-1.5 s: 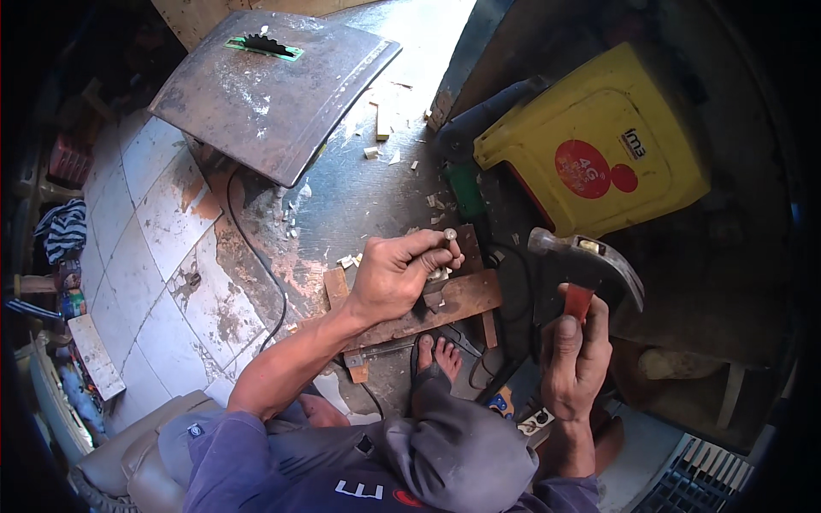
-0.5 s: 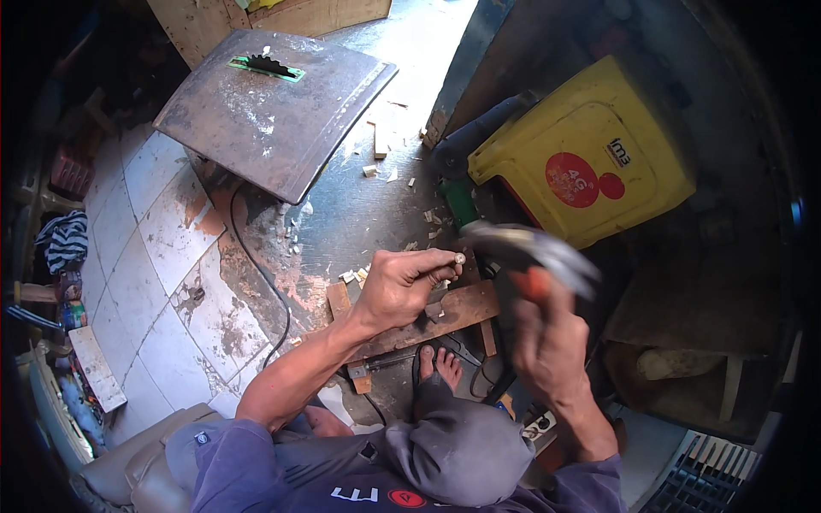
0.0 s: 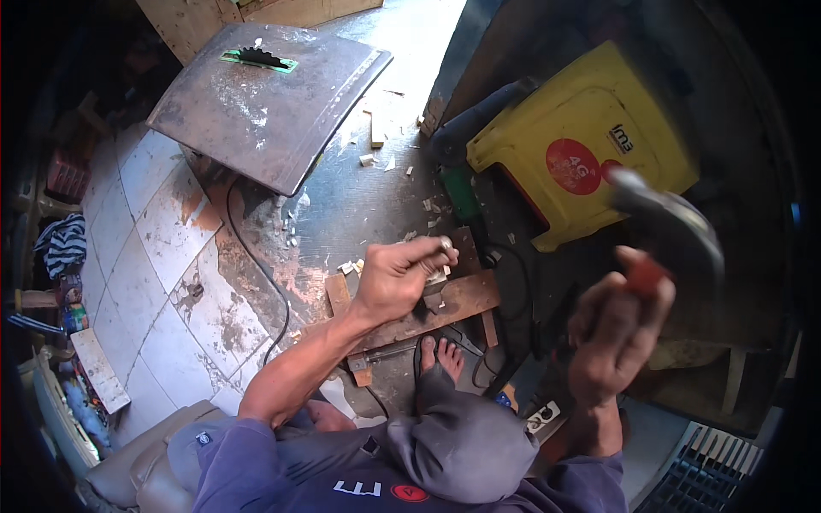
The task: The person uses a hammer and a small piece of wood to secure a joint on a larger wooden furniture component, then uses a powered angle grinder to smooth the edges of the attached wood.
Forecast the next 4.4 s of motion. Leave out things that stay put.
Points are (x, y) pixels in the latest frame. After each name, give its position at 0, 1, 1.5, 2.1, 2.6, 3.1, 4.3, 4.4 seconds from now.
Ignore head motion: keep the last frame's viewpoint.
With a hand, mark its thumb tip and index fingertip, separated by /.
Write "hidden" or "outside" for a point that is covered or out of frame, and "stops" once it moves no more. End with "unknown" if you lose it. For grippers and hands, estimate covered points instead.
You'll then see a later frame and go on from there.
claw hammer with orange handle: (657, 250) (562, 295) (549, 291) (588, 293) (532, 355) (567, 314) (578, 295) (520, 271)
thin metal punch: (445, 245) (457, 274) (454, 285) (443, 272) (453, 294) (443, 262) (451, 268) (447, 267)
left hand: (430, 264)/(447, 257) (425, 283)/(452, 269) (425, 279)/(452, 266) (432, 279)/(444, 279) (420, 298)/(449, 285) (426, 262)/(440, 261) (414, 277)/(445, 265) (415, 274)/(443, 263)
right hand: (606, 291)/(608, 257) (534, 330)/(542, 299) (541, 334)/(552, 300) (566, 332)/(563, 308) (516, 367)/(523, 340) (545, 344)/(549, 318) (532, 332)/(548, 307) (529, 319)/(534, 303)

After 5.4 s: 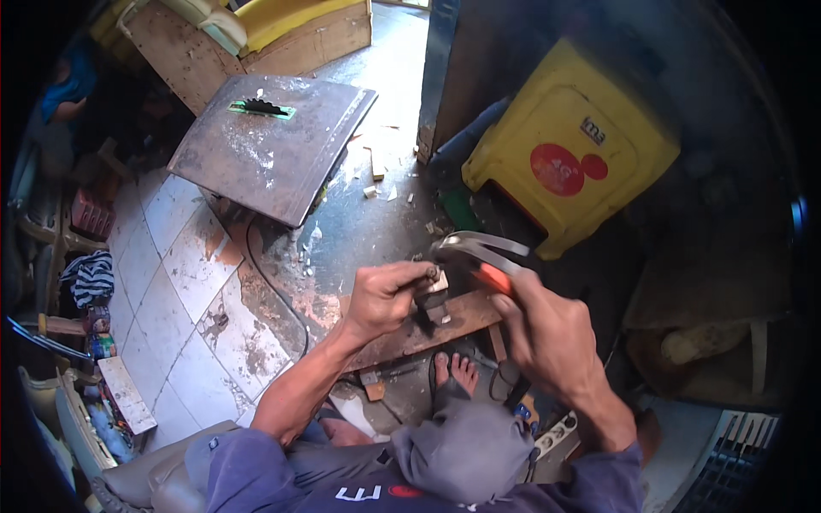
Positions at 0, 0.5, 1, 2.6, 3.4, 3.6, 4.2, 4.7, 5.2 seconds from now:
claw hammer with orange handle: (485, 264) (496, 271) (523, 311) (543, 311) (417, 285) (460, 281) (506, 293) (501, 298) (500, 297)
thin metal punch: (434, 272) (419, 263) (357, 279) (403, 275) (401, 276) (401, 276) (419, 297) stops
left hand: (411, 279)/(433, 267) (416, 266)/(428, 264) (344, 273)/(352, 265) (406, 274)/(408, 265) (417, 278)/(412, 265) (407, 276)/(407, 266) (418, 303)/(411, 293) stops
right hand: (502, 306)/(502, 275) (505, 305)/(508, 278) (519, 333)/(513, 325) (523, 344)/(532, 325) (457, 313)/(433, 278) (468, 319)/(463, 283) (507, 327)/(514, 300) (500, 329)/(509, 303) (497, 331)/(503, 302)

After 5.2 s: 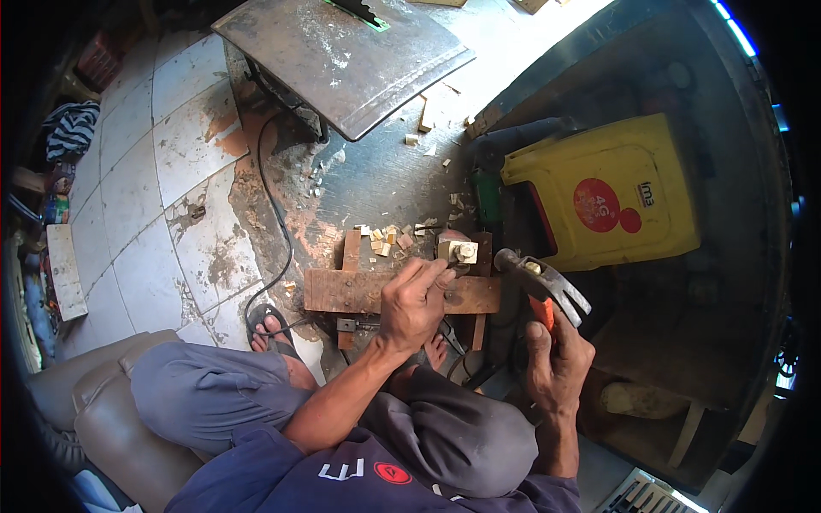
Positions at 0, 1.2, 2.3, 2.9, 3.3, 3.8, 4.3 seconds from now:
claw hammer with orange handle: (543, 295) (546, 304) (593, 347) (546, 294) (532, 292) (541, 262) (509, 250)
thin metal punch: (453, 264) (464, 274) (472, 277) (446, 237) (461, 250) (453, 250) (454, 253)
left hand: (450, 273)/(446, 262) (465, 282)/(461, 279) (475, 283)/(473, 287) (438, 240)/(435, 238) (461, 256)/(462, 280) (454, 259)/(456, 284) (457, 258)/(453, 279)
right hand: (530, 325)/(542, 300) (529, 322)/(534, 302) (560, 342)/(556, 326) (535, 317)/(531, 307) (525, 313)/(522, 302) (532, 288)/(535, 261) (522, 280)/(527, 269)

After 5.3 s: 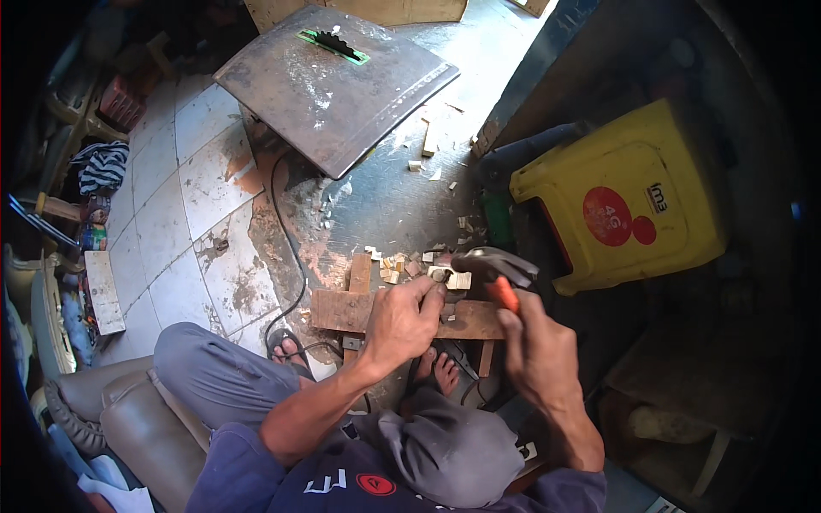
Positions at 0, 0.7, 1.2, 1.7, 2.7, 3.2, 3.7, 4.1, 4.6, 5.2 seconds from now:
claw hammer with orange handle: (500, 280) (536, 294) (505, 299) (474, 295) (510, 296) (486, 302) (539, 311) (537, 341) (516, 358) (516, 358)
thin metal punch: (439, 280) (439, 274) (435, 278) (432, 276) (425, 272) (433, 259) (368, 252) (345, 251) hidden hidden
left hand: (438, 289)/(432, 301) (436, 282)/(432, 297) (429, 283)/(419, 292) (428, 287)/(420, 291) (398, 267)/(407, 268) (398, 267)/(408, 269) (365, 260)/(364, 273) (342, 256)/(335, 258) (405, 293)/(390, 250) (435, 290)/(407, 266)
right hand: (506, 321)/(516, 300) (522, 327)/(519, 323) (503, 332)/(505, 316) (496, 332)/(505, 314) (501, 330)/(499, 321) (484, 337)/(493, 315) (527, 342)/(532, 333) (526, 348)/(533, 340) (437, 245)/(419, 253) (404, 241)/(415, 262)

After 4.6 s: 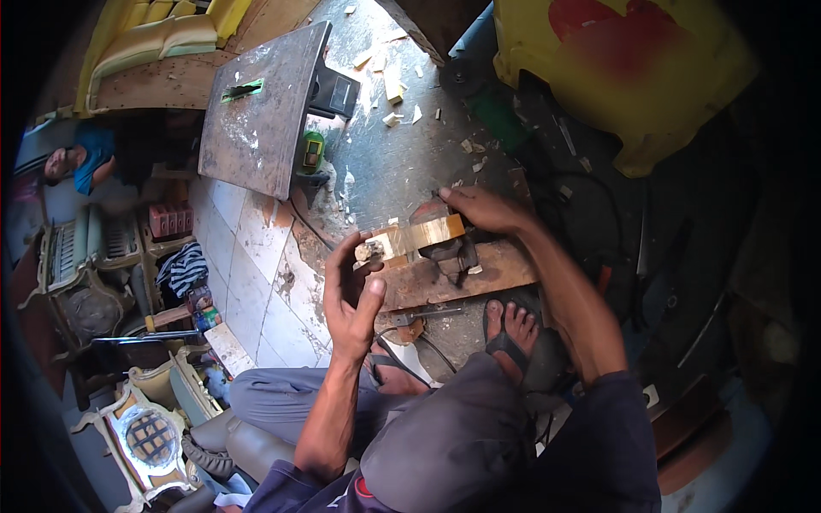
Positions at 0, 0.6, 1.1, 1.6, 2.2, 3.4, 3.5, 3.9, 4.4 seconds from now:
yellow wooden furniture leg: (410, 239) (412, 241) (417, 245) (420, 245) (421, 243) (394, 265) (405, 257) (412, 247) (425, 247)
metal vise handle: hidden hidden hidden hidden hidden (430, 199) (441, 195) (402, 200) (345, 204)
left hand: (377, 275)/(355, 236) (426, 253)/(382, 241) (433, 250)/(393, 243) (442, 253)/(402, 238) (451, 249)/(402, 233) (428, 271)/(387, 230) (434, 268)/(398, 227) (441, 270)/(425, 206) (454, 266)/(432, 209)
right hand: (440, 189)/(438, 203) (410, 202)/(440, 214) (422, 226)/(439, 213) (431, 175)/(436, 197) (417, 156)/(443, 187) (430, 170)/(449, 191) (449, 171)/(472, 183) (395, 184)/(403, 183) (542, 176)/(550, 167)

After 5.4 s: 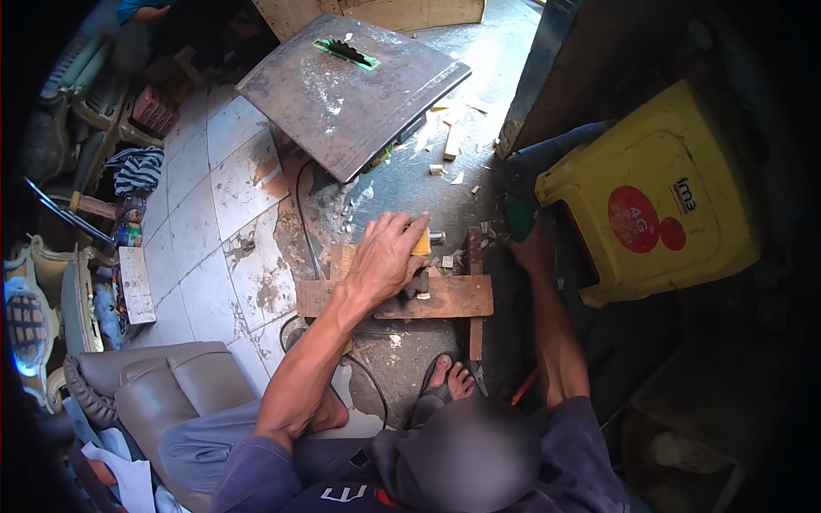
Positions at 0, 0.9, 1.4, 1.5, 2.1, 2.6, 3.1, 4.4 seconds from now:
yellow wooden furniture leg: (417, 242) (390, 255) (390, 255) (390, 255) (399, 254) (407, 251) stops
green angle grinder: (518, 215) (554, 334) (546, 327) (541, 327) (500, 321) (468, 322) (464, 314) (472, 313)
left hand: (425, 262)/(427, 217) (526, 401)/(529, 352) (496, 396)/(507, 336) (493, 394)/(503, 336) (409, 258)/(400, 224) (408, 256)/(408, 228) stops
right hand: (507, 239)/(535, 220) (578, 348)/(543, 299) (569, 320)/(550, 288) (562, 320)/(545, 296) (493, 340)/(497, 310) (465, 340)/(471, 311) (462, 333)/(468, 304) (471, 332)/(474, 308)

